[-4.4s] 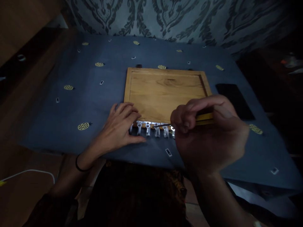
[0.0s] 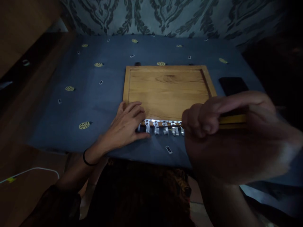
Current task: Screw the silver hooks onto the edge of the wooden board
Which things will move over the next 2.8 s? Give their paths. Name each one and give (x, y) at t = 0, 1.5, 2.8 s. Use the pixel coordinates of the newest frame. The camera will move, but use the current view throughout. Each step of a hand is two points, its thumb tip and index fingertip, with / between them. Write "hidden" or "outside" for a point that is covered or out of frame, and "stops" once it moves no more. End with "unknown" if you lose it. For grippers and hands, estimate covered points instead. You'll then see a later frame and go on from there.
yellow-handled screwdriver: (220, 122) (165, 106) (213, 110)
left hand: (152, 137)/(145, 121) (153, 137)/(146, 122) (160, 137)/(154, 123)
right hand: (235, 103)/(220, 116) (174, 82)/(159, 97) (225, 93)/(214, 100)

